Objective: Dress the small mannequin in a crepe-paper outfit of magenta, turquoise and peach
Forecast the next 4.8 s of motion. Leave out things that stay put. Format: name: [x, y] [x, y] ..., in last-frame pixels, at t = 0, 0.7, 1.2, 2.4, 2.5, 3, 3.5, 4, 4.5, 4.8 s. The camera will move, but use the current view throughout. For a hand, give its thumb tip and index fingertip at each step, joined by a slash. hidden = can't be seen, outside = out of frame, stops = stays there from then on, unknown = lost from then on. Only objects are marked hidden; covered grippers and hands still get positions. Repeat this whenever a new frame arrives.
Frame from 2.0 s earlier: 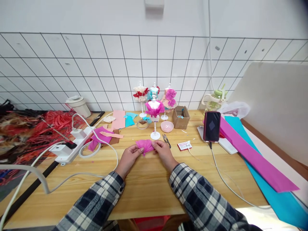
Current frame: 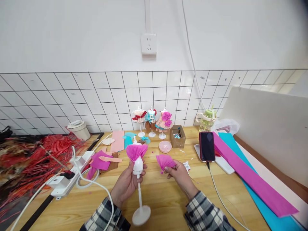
pleated magenta crepe-paper piece: [165, 162] [144, 156] [146, 157] [146, 164] [146, 165] [145, 165] [144, 169] [145, 174] [148, 176] [149, 159]
small white mannequin with magenta bodice: [138, 164] [142, 170] [142, 169] [143, 174] [143, 175] [142, 174] [141, 175] [141, 177] [144, 178] [145, 170]
left hand: [133, 160]/[141, 162] [138, 164]/[146, 168] [149, 169]/[148, 168] [144, 171]/[146, 179] [145, 174]/[147, 183] [147, 174]/[146, 182] [151, 178]/[147, 180] [150, 182]/[142, 173] [150, 181]/[145, 173] [146, 175]/[145, 167]
right hand: [164, 168]/[164, 165] [144, 163]/[147, 162] [147, 163]/[155, 156] [150, 170]/[159, 172] [151, 167]/[160, 171] [153, 178]/[158, 183] [154, 178]/[155, 183] [147, 180]/[153, 186] [150, 178]/[151, 180] [150, 177]/[155, 172]

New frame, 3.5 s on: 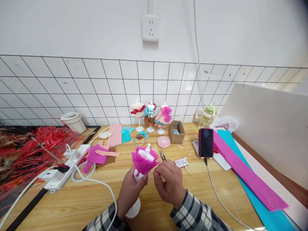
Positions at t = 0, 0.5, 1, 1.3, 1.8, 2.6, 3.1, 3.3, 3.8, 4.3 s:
pleated magenta crepe-paper piece: [142, 165] [143, 170] [146, 172] [147, 155] [149, 161] [149, 167] [147, 191] [142, 202] [140, 152] [146, 160]
small white mannequin with magenta bodice: [140, 171] [139, 173] [142, 174] [143, 165] [144, 169] [141, 169] [148, 180] [146, 190] [138, 166] [142, 173]
left hand: [149, 174]/[145, 175] [148, 178]/[140, 169] [148, 177]/[143, 169] [144, 171]/[143, 163] [147, 174]/[144, 165] [144, 173]/[139, 163] unknown
right hand: [153, 175]/[154, 180] [146, 177]/[152, 182] [149, 174]/[150, 176] [148, 173]/[154, 167] [152, 169]/[154, 171] [158, 177]/[160, 179] [151, 182]/[152, 181] [152, 184]/[155, 169] [150, 172]/[151, 171] [149, 170]/[149, 173]

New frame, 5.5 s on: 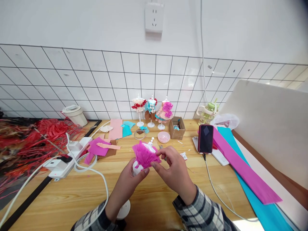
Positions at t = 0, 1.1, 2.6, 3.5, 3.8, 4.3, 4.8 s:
pleated magenta crepe-paper piece: [146, 156] [149, 160] [151, 157] [149, 152] [151, 151] [154, 153] [150, 155]
small white mannequin with magenta bodice: [139, 165] [142, 166] [143, 169] [144, 162] [147, 163] [150, 166] [145, 168]
left hand: [150, 167]/[147, 160] [147, 170]/[146, 171] [140, 164]/[143, 173] [148, 165]/[143, 157] [149, 165]/[147, 160] [147, 167]/[149, 162] [146, 168]/[148, 167]
right hand: [154, 162]/[157, 158] [158, 165]/[158, 161] [150, 175]/[146, 172] [152, 162]/[152, 161] [153, 161]/[153, 162] [153, 164]/[156, 166] [152, 166]/[158, 168]

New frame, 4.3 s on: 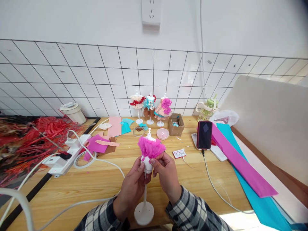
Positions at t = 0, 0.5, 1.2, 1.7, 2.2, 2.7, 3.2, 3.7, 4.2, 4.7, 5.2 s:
pleated magenta crepe-paper piece: [152, 150] [148, 151] [146, 149] [146, 151] [142, 141] [142, 138] [144, 137] [150, 138] [147, 132] [146, 137] [143, 141]
small white mannequin with magenta bodice: [148, 162] [143, 164] [140, 163] [142, 165] [139, 152] [138, 147] [139, 144] [144, 145] [146, 140] [145, 146] [143, 152]
left hand: [145, 163]/[147, 158] [144, 164]/[146, 163] [136, 161]/[144, 166] [139, 162]/[148, 166] [135, 151]/[143, 153] [137, 148]/[139, 149] [138, 147]/[136, 147] [142, 147]/[139, 147] [143, 145]/[142, 141] [141, 150]/[135, 143] [142, 145]/[132, 131]
right hand: [151, 160]/[154, 162] [150, 162]/[156, 164] [156, 160]/[155, 155] [153, 152]/[151, 149] [160, 155]/[161, 148] [151, 173]/[147, 167] [150, 174]/[147, 173] [150, 174]/[147, 173] [147, 170]/[146, 159] [143, 171]/[143, 176] [143, 177]/[143, 180]

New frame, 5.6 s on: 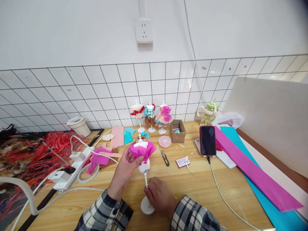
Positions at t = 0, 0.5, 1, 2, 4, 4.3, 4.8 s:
pleated magenta crepe-paper piece: [143, 151] [152, 145] [148, 136] [145, 134] stops
small white mannequin with magenta bodice: [144, 162] [152, 151] [149, 140] [147, 138] stops
brown crepe-paper piece: [113, 160] [113, 160] [113, 160] [113, 160] [102, 159] [105, 160] [109, 160]
left hand: [143, 155]/[136, 143] [130, 167]/[129, 159] [107, 163]/[109, 159] [106, 162]/[103, 158] [97, 163]/[87, 160] [99, 163]/[91, 159] [101, 160]/[100, 153]
right hand: [146, 189]/[146, 193] [151, 170]/[153, 176] [149, 154]/[151, 157] [151, 169]/[148, 169] [149, 174]/[145, 174] stops

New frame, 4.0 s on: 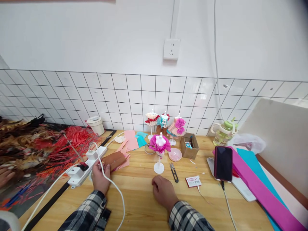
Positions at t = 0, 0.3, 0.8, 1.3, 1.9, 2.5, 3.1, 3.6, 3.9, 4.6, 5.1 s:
turquoise crepe-paper piece: [141, 141] [141, 141] [141, 141] [141, 137] [139, 139] [131, 165] [143, 176] [144, 184] [148, 187] [152, 188] [153, 193]
left hand: [109, 165]/[101, 160] [111, 165]/[104, 159] [113, 163]/[113, 155] [144, 145]/[145, 142] [139, 143]/[138, 145] [122, 162]/[125, 161] [144, 175]/[140, 172] [143, 177]/[144, 174] [146, 182]/[146, 182] [140, 176]/[140, 174] [139, 180]/[138, 178]
right hand: [157, 187]/[153, 186] [157, 187]/[153, 187] [156, 188]/[153, 187] [155, 186]/[152, 184] [155, 186]/[153, 183] [156, 185]/[154, 182] [159, 183]/[155, 182] [158, 183]/[155, 179] [153, 186]/[155, 172] [161, 180]/[161, 177] [165, 184]/[163, 181]

